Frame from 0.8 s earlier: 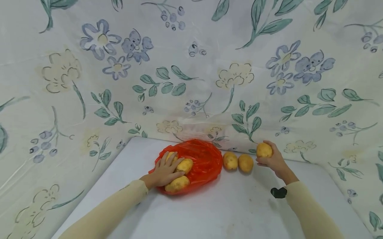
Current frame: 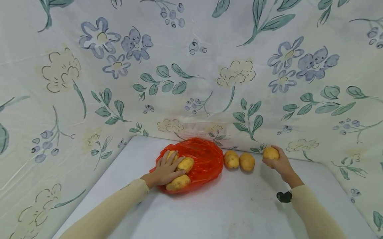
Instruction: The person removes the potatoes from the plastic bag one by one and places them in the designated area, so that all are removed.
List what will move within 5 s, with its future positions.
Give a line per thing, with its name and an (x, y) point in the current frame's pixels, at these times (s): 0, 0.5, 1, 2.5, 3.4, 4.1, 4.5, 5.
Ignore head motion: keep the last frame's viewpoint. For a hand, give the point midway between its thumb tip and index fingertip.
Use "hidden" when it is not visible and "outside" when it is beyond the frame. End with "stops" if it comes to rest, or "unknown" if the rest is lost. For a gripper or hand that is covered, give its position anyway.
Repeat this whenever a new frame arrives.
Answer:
yellow potato: (271, 154) (271, 159) (268, 160) (265, 162) stops
right hand: (256, 151) (258, 154) (255, 155) (252, 159) (251, 161) (252, 162) (255, 161) (263, 156)

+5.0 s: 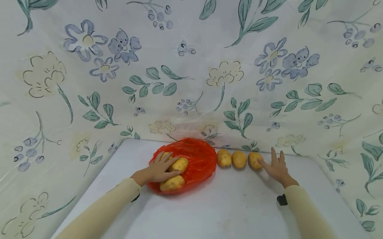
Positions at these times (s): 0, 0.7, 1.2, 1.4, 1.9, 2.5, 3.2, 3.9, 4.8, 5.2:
left hand: (170, 163) (156, 160) (161, 159) stops
right hand: (254, 153) (239, 149) (213, 153) (203, 158) (187, 163) (178, 168) (161, 178) (153, 185) (149, 190) (151, 192)

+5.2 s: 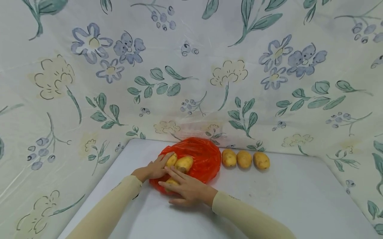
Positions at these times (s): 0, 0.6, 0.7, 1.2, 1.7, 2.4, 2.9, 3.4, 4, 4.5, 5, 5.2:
large yellow potato: (174, 184) (173, 186) (173, 186) (172, 190) (175, 193) (174, 194) (182, 180) (201, 165) (218, 161) (226, 162) (227, 170) (228, 171)
right hand: (156, 191) (157, 194) (157, 194) (159, 190) (160, 193) (161, 194) (168, 179) (186, 164) (203, 159) (211, 159) (213, 167) (215, 169)

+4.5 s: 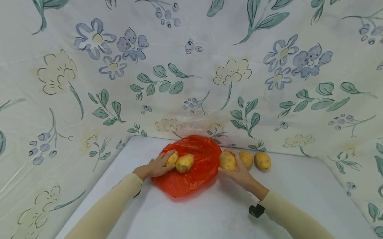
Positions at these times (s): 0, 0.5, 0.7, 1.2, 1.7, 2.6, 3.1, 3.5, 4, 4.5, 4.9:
large yellow potato: (228, 161) (228, 170) (229, 171) (230, 175) (231, 176) (225, 178) stops
right hand: (212, 158) (215, 166) (216, 168) (217, 172) (218, 172) (233, 165) (228, 157) (210, 155) (194, 154) (180, 159) (175, 164)

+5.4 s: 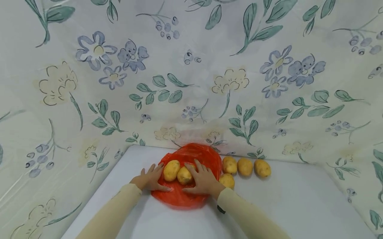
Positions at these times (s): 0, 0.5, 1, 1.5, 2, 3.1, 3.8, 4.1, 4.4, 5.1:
yellow potato with a dark end: (186, 175) (185, 177) (183, 180) (182, 180) (182, 185) (227, 174) (245, 181) (246, 187) stops
right hand: (175, 174) (172, 175) (170, 180) (169, 179) (167, 183) (210, 174) (230, 180) (231, 188) stops

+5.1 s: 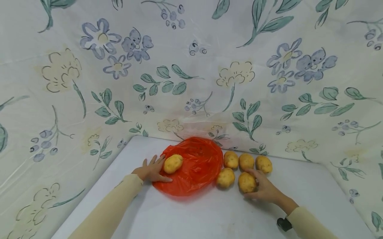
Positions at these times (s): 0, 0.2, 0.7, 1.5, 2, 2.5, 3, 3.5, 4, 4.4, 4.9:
right hand: (234, 180) (234, 180) (245, 165) (225, 147) (206, 145) (194, 147) (183, 151) (168, 157) (160, 160) (157, 162) (156, 170)

